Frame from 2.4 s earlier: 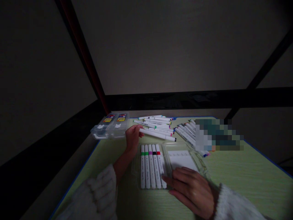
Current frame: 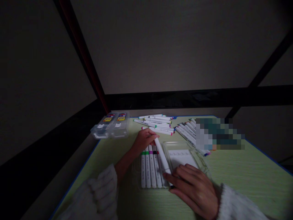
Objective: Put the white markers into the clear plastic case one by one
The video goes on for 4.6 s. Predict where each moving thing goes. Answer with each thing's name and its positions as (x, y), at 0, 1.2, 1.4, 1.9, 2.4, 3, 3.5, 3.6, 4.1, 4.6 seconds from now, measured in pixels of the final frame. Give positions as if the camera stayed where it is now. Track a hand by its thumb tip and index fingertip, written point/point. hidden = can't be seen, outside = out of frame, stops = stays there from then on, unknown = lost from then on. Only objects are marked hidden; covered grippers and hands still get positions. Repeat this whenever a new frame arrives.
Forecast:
white marker with black ends: (162, 156) (165, 163) (165, 163) (165, 163) (165, 163) (165, 163) stops
left hand: (158, 136)/(155, 137) (161, 146)/(163, 140) (161, 146)/(162, 140) (163, 148)/(162, 140) (163, 147)/(162, 139) (163, 147)/(162, 139) (162, 148)/(161, 140) (161, 148)/(160, 141) (159, 149)/(156, 142) (159, 149)/(156, 142)

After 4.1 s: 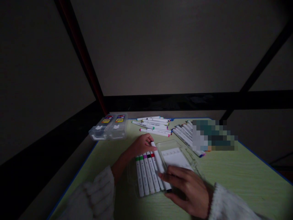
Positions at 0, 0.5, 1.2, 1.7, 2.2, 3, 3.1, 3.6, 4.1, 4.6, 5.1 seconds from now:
white marker with black ends: (160, 164) (160, 164) (160, 163) (160, 158) (159, 152) (164, 147) (164, 147) (167, 145) (180, 135) (196, 132) (200, 135)
left hand: (157, 150)/(154, 144) (157, 150)/(153, 143) (157, 150)/(154, 143) (157, 146)/(155, 139) (155, 140)/(151, 137) (151, 135)/(149, 136) (151, 135)/(149, 135) (153, 135)/(151, 133) (154, 137)/(153, 136) (155, 139)/(154, 139) (155, 140)/(155, 141)
right hand: (167, 193)/(158, 176) (167, 194)/(158, 177) (166, 194)/(158, 176) (167, 188)/(160, 172) (171, 176)/(161, 164) (180, 159)/(175, 157) (180, 159)/(177, 157) (184, 156)/(184, 160) (193, 149)/(198, 154) (206, 145)/(211, 149) (209, 145)/(213, 151)

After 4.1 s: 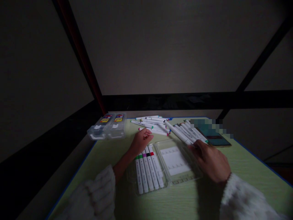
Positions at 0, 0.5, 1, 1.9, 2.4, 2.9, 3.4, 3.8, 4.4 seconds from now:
white marker with black ends: (179, 134) (194, 130) (198, 133) stops
left hand: (153, 136)/(152, 135) (154, 137)/(153, 138) (154, 139)/(154, 140) (155, 140)/(155, 141) (155, 140)/(155, 142) (155, 140)/(155, 142) (153, 139)/(153, 141) (146, 135)/(147, 134) (146, 138)/(146, 130)
right hand: (191, 147)/(196, 152) (204, 143)/(208, 147) stops

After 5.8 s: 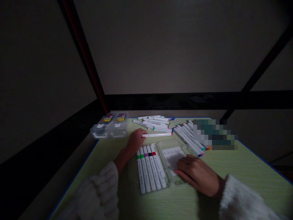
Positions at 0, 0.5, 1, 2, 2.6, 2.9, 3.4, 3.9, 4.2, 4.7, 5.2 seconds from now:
white marker with pink ends: (157, 135) (157, 136) (158, 134) (161, 137) (163, 142) (163, 144) (164, 145) (172, 137) (178, 138) (178, 139) (172, 140)
left hand: (145, 137)/(148, 135) (145, 137)/(148, 137) (148, 136)/(149, 135) (147, 130)/(148, 134) (148, 130)/(148, 135) (149, 131)/(148, 137) (150, 131)/(148, 137) (156, 133)/(153, 136) (164, 139)/(160, 140) (178, 156)/(169, 150) (179, 158)/(169, 152)
right hand: (175, 170)/(180, 176) (174, 170)/(180, 175) (175, 170)/(180, 176) (174, 170)/(180, 176) (180, 159)/(183, 165) (179, 159)/(182, 164) (179, 160)/(182, 165) (187, 148)/(188, 149) (183, 151)/(181, 140) (181, 158)/(174, 143) (178, 163)/(169, 148)

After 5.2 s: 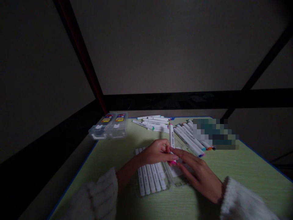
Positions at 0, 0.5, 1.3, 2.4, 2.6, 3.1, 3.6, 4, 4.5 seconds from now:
white marker with pink ends: (172, 141) (172, 147) (168, 148) (165, 153) (165, 155) (164, 158) (163, 161) stops
left hand: (180, 159)/(169, 153) (180, 154)/(172, 156) (168, 139)/(161, 141) (159, 137)/(159, 133) (159, 138)/(158, 134) (157, 141)/(157, 138) (157, 143)/(156, 142) stops
right hand: (179, 164)/(169, 149) (179, 167)/(171, 154) (179, 174)/(168, 159) (176, 182)/(166, 165) (174, 183)/(165, 166) (170, 186)/(163, 165) (168, 190)/(162, 167) (168, 193)/(161, 169) (168, 194)/(161, 170)

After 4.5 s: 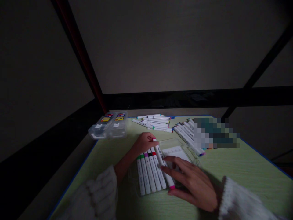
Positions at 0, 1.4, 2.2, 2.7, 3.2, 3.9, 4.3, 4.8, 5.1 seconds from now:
white marker with pink ends: (163, 162) (161, 162) (161, 162) (160, 163) (158, 162) (156, 162) (156, 161) (157, 156) (158, 152)
left hand: (158, 144)/(156, 141) (157, 144)/(155, 141) (157, 145)/(155, 142) (157, 145)/(154, 142) (154, 145)/(151, 142) (152, 144)/(149, 142) (153, 144)/(150, 141) (153, 138)/(150, 136) (153, 135)/(150, 133)
right hand: (168, 193)/(161, 169) (167, 191)/(159, 169) (166, 191)/(159, 169) (166, 191)/(158, 168) (164, 194)/(156, 170) (163, 192)/(155, 169) (163, 192)/(155, 169) (164, 184)/(157, 163) (166, 178)/(157, 161)

